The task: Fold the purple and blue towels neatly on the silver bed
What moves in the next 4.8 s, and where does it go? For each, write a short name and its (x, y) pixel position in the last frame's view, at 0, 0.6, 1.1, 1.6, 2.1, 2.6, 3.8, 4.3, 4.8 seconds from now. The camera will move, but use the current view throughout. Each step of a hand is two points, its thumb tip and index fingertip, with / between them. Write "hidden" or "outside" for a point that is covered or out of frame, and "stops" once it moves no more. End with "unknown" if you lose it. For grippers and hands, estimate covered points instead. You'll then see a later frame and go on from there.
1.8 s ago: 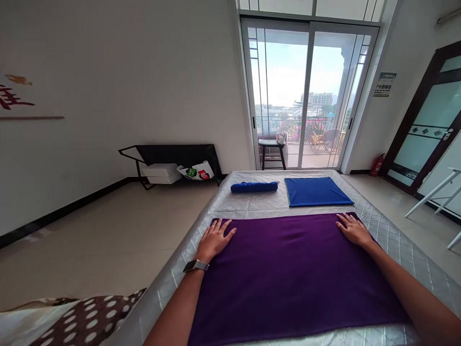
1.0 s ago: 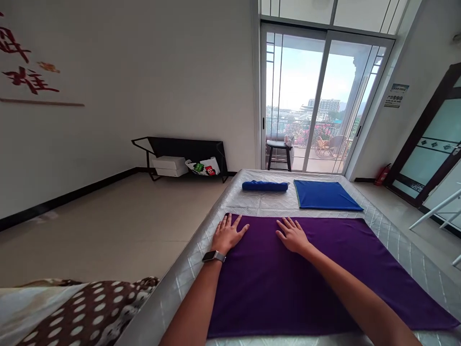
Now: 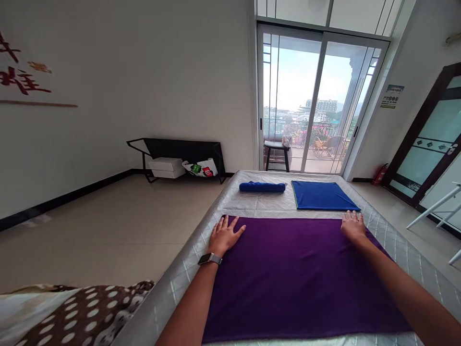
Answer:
right hand: (341, 220)/(340, 212) (305, 228)/(305, 219) (355, 227)/(355, 220) (284, 229)/(284, 218) (344, 227)/(344, 219) (354, 226)/(353, 219) (352, 227)/(352, 219) (352, 227)/(352, 219) (303, 243)/(301, 233)

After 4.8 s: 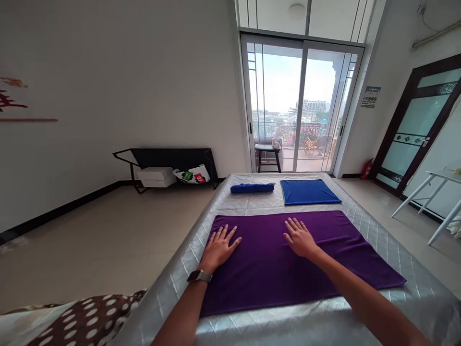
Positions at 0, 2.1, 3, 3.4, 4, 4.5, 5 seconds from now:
right hand: (289, 234)/(288, 226) (357, 251)/(361, 240) (350, 238)/(352, 227) (329, 218)/(330, 211) (334, 212)/(332, 209) (338, 208)/(337, 208) (297, 217)/(295, 211)

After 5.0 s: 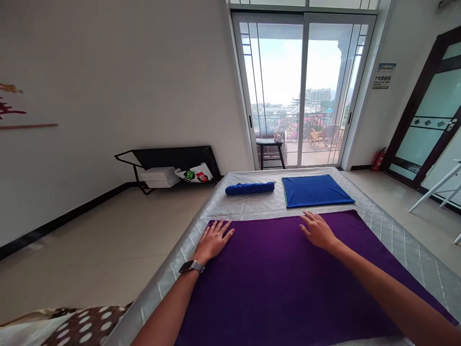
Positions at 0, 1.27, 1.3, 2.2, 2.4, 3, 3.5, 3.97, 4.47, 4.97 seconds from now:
left hand: (230, 231)/(228, 220) (260, 233)/(262, 220) (257, 233)/(259, 221) (223, 234)/(218, 223) (222, 234)/(217, 223) (248, 246)/(248, 232) (215, 261)/(209, 247) (214, 262)/(210, 246) (212, 260)/(208, 245) (206, 304)/(210, 278)
right hand: (301, 224)/(298, 215) (338, 216)/(341, 208) (338, 216)/(341, 208) (295, 244)/(296, 229) (322, 239)/(324, 225) unknown

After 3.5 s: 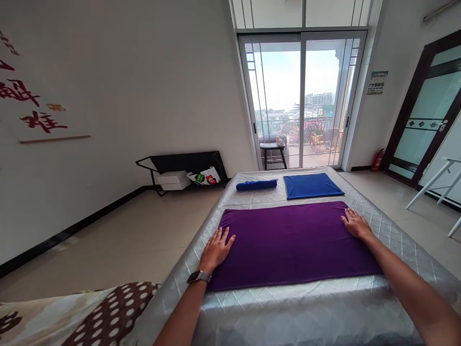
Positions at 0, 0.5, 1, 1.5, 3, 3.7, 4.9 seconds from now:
purple towel: (290, 241) (290, 241) (290, 241) (290, 241) (308, 239) (277, 239) (241, 247)
left hand: (232, 237)/(226, 227) (230, 237)/(227, 227) (230, 235)/(225, 226) (227, 264)/(228, 249) (375, 239)/(367, 249) (365, 256)/(364, 257) (192, 275)/(193, 289)
right hand: (342, 214)/(345, 207) (309, 244)/(310, 229) (363, 243)/(368, 232) (362, 243)/(368, 232) (366, 248)/(358, 243) (342, 204)/(343, 204) (226, 204)/(222, 206)

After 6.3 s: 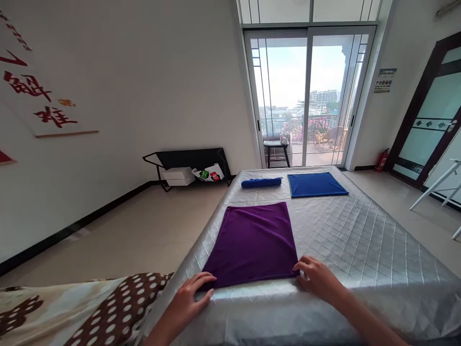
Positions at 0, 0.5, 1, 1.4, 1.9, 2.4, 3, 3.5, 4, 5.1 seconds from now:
purple towel: (256, 242) (256, 239) (257, 238) (262, 241) (314, 291) (315, 281) (309, 281) (290, 186) (289, 234) (286, 244)
left hand: (211, 288)/(216, 281) (215, 278)/(216, 276) (213, 279)/(220, 275) (195, 248)/(200, 236) (202, 243)/(212, 241) (194, 246)/(184, 233) (249, 200)/(242, 187) (244, 185)/(244, 182) (246, 268)/(254, 266) (305, 239)/(306, 230)
right hand: (299, 274)/(291, 272) (299, 267)/(293, 268) (295, 246)/(288, 246) (315, 219)/(311, 217) (410, 198)/(390, 191) outside/(430, 197) (367, 186)/(363, 186) (341, 181)/(337, 181) (339, 261)/(330, 262) (306, 239)/(309, 226)

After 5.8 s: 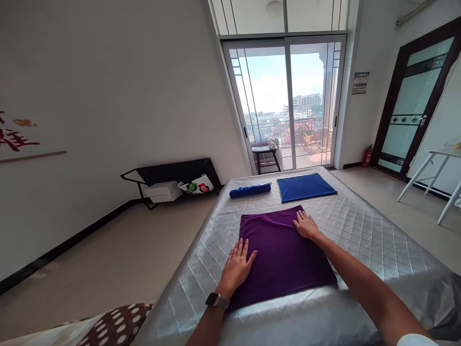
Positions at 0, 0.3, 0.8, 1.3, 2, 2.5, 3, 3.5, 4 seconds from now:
left hand: (253, 255)/(249, 242) (268, 235)/(261, 226) (272, 224)/(269, 216) (254, 226)/(248, 219) (287, 217)/(284, 211) (252, 218)/(247, 214) (291, 222)/(289, 213) (260, 223)/(250, 217) (260, 223)/(250, 217)

